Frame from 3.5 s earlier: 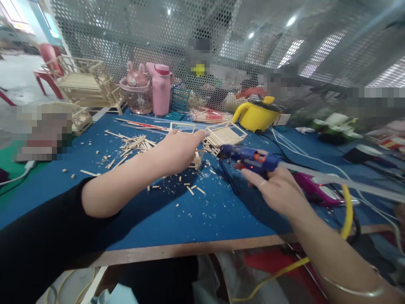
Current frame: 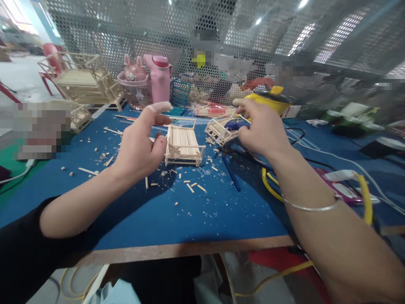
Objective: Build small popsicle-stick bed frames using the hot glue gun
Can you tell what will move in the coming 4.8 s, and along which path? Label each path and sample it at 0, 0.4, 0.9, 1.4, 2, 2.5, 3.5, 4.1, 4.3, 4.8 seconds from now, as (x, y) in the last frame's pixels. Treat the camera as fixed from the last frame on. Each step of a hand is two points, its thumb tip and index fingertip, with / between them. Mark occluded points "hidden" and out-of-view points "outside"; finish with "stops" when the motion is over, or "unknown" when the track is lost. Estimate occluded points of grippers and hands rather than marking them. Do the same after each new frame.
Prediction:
small stick bed frame with lattice rails: (220, 133) (220, 133) (218, 132) (210, 130) (207, 132) (214, 131) (213, 127) stops
left hand: (160, 136)/(169, 106) (165, 155)/(170, 121) (169, 158)/(168, 116) (174, 159)/(171, 122) (173, 158)/(171, 120) (173, 158)/(172, 122) (174, 159)/(171, 121) (174, 160)/(174, 122) (175, 161)/(175, 122) (173, 160)/(179, 127)
right hand: (238, 129)/(229, 107) (204, 155)/(200, 125) (231, 139)/(238, 133) (221, 137)/(223, 137) (217, 138)/(225, 138) (232, 133)/(230, 134) (240, 130)/(227, 121) (196, 157)/(197, 151) stops

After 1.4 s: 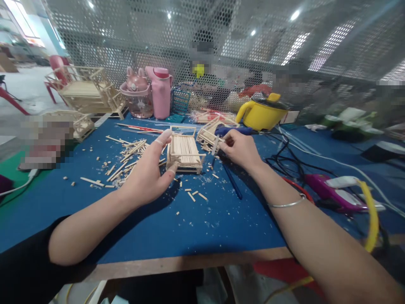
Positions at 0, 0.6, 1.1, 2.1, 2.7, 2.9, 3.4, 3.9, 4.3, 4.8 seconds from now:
left hand: (175, 167)/(172, 132) (174, 167)/(172, 130) (174, 166)/(172, 131) (174, 168)/(172, 131) (175, 169)/(174, 132) (176, 169)/(175, 132) (174, 169)/(179, 136) (175, 169)/(179, 132) (186, 164)/(195, 125) (195, 161)/(213, 138)
right hand: (221, 144)/(223, 144) (217, 145)/(225, 146) (232, 140)/(230, 141) (240, 139)/(227, 130) (197, 165)/(198, 159) (195, 163)/(197, 162) (197, 163)/(198, 162) (208, 164)/(202, 153) (202, 168)/(202, 163) (202, 167)/(202, 165)

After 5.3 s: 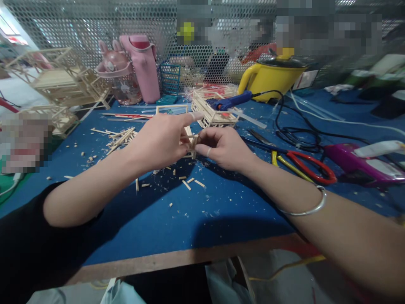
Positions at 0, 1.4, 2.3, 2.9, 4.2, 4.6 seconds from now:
left hand: (188, 142)/(204, 118) (187, 141)/(205, 116) (192, 139)/(205, 113) (187, 141)/(201, 120) (123, 122)/(121, 96) (143, 136)/(134, 107)
right hand: (197, 149)/(197, 148) (196, 151)/(196, 150) (196, 152)/(195, 151) (196, 148)/(197, 150) (221, 106)/(230, 129) (222, 112)/(229, 85)

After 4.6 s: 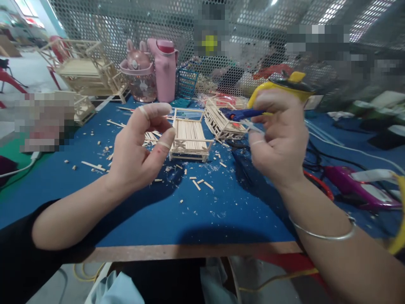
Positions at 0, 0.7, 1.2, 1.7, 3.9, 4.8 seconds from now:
blue hot glue gun: (243, 114) (243, 114) (243, 114) (243, 114) (262, 155) (237, 161)
left hand: (173, 135)/(171, 109) (162, 122)/(146, 91) (170, 129)/(165, 117) (189, 178)/(189, 181) (192, 182)/(197, 179) (198, 183)/(202, 184)
right hand: (245, 124)/(256, 102) (275, 110)/(274, 143) (251, 126)/(248, 125) (243, 130)/(248, 105) (247, 167)/(247, 177) (233, 173)/(234, 158)

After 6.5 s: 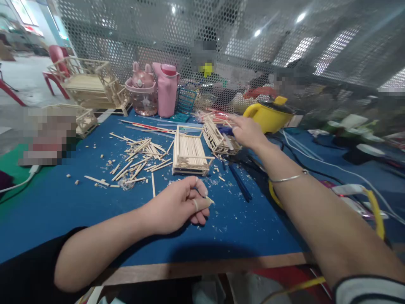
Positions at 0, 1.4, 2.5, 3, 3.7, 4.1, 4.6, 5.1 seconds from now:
short wooden stick: (210, 200) (203, 169) hidden hidden hidden hidden hidden hidden
left hand: (213, 201)/(206, 200) (171, 165)/(168, 140) (172, 169)/(171, 144) (172, 169)/(171, 144) (191, 170)/(200, 130) (196, 166)/(216, 138) (200, 166)/(215, 141) (201, 165)/(215, 140)
right hand: (233, 125)/(226, 119) (209, 171)/(210, 174) (203, 168)/(208, 172) (202, 169)/(203, 167) (206, 165)/(209, 155) (209, 163)/(210, 150) (232, 158)/(223, 144) (213, 166)/(209, 149)

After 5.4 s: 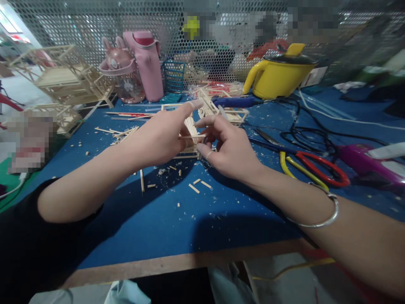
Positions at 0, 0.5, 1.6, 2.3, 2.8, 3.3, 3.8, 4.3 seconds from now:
left hand: (192, 145)/(202, 108) (194, 140)/(207, 114) (194, 143)/(203, 123) (190, 145)/(202, 117) (194, 145)/(203, 120) (163, 131)/(168, 118) (175, 152)/(180, 152) (155, 130)/(162, 155)
right hand: (203, 145)/(194, 127) (203, 146)/(196, 131) (200, 146)/(195, 130) (201, 149)/(194, 133) (199, 146)/(192, 137) (196, 147)/(188, 131) (200, 149)/(188, 126) (197, 148)/(190, 127)

